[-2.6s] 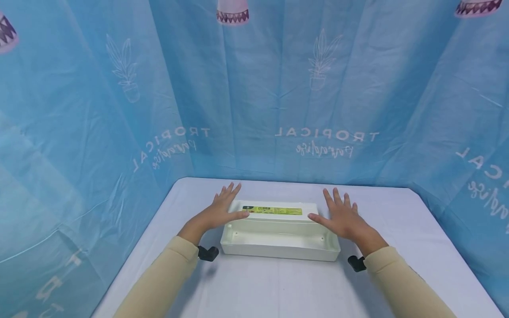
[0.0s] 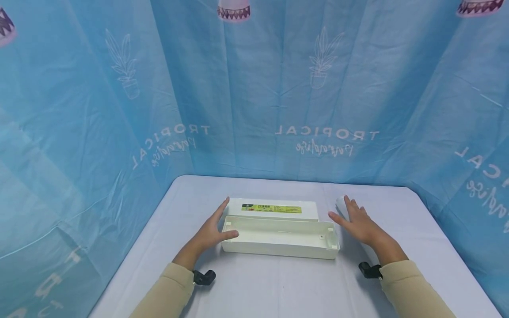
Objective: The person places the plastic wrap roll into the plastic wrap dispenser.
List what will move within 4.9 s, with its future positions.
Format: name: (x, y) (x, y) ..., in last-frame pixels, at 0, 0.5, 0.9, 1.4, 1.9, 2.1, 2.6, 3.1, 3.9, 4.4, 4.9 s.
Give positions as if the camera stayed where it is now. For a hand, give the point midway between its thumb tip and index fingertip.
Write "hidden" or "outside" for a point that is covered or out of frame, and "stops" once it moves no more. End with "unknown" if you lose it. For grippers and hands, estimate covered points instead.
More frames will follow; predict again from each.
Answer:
left hand: (229, 213) (230, 219) (230, 224) stops

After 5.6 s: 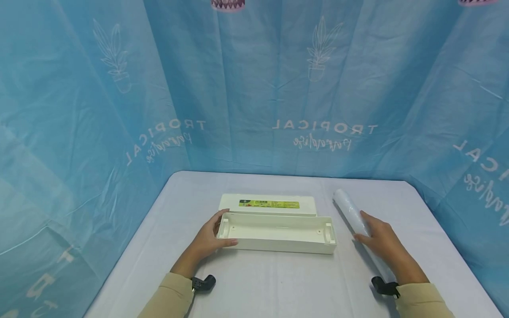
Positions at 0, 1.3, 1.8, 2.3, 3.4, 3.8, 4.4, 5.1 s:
plastic wrap roll: (360, 229) (354, 220) (353, 217) (350, 214) (341, 211) (337, 210) (332, 209) (323, 208)
right hand: (350, 223) (345, 212) (342, 209) (339, 206) (330, 202) (327, 201) (321, 201) (311, 202)

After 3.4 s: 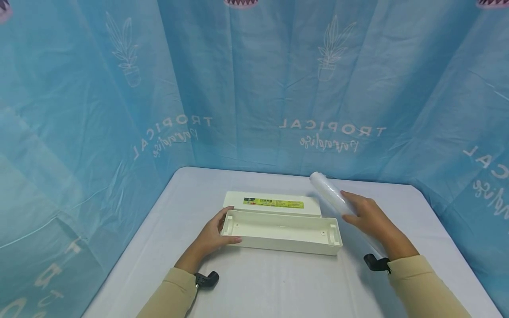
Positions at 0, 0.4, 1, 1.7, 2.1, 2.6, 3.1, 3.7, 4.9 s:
plastic wrap roll: (347, 213) (343, 211) (338, 210) (329, 209) (327, 209) (322, 210) (317, 211) (310, 214) (297, 221)
right hand: (335, 203) (332, 202) (327, 202) (316, 202) (314, 203) (308, 204) (303, 207) (296, 212) (284, 219)

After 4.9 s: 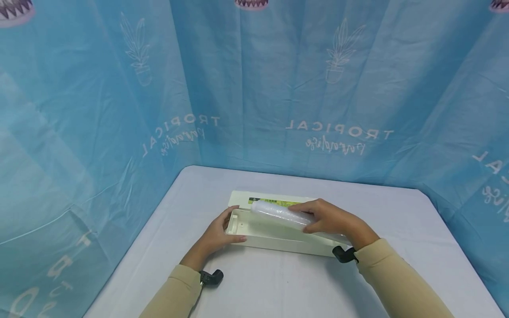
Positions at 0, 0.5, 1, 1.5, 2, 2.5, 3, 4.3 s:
plastic wrap roll: (302, 222) (300, 223) (296, 225) (292, 226) (286, 227) (283, 228) stops
right hand: (289, 220) (287, 222) (283, 224) (279, 224) (274, 226) (269, 226) stops

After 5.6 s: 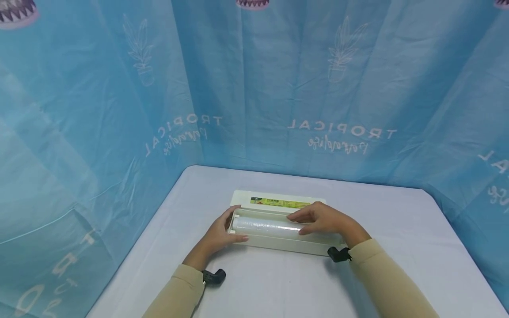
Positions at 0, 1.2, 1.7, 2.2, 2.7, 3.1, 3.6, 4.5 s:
left hand: (240, 220) (240, 220) (240, 220) (240, 220) (240, 220) (240, 220) (240, 220) (225, 192)
right hand: (288, 225) (309, 227) (319, 228) (327, 224) (332, 227) (333, 232) (329, 230) (329, 231)

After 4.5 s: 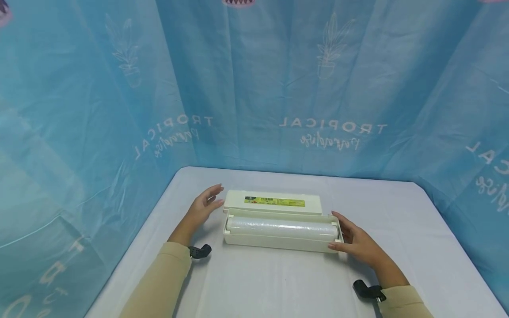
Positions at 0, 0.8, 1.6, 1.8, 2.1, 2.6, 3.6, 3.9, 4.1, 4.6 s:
white dispenser lid with green label: (274, 202) (275, 203) (280, 187) (284, 190) (287, 196) (288, 200) (287, 208) (286, 209) (285, 211) (284, 220)
left hand: (218, 192) (235, 199) (238, 187) (240, 189) (241, 192) (240, 197) (238, 204) (238, 205) (237, 207) (236, 215)
right hand: (322, 227) (323, 226) (324, 226) (324, 226) (324, 226) (324, 228) (329, 213) (327, 212) (325, 213) (323, 221)

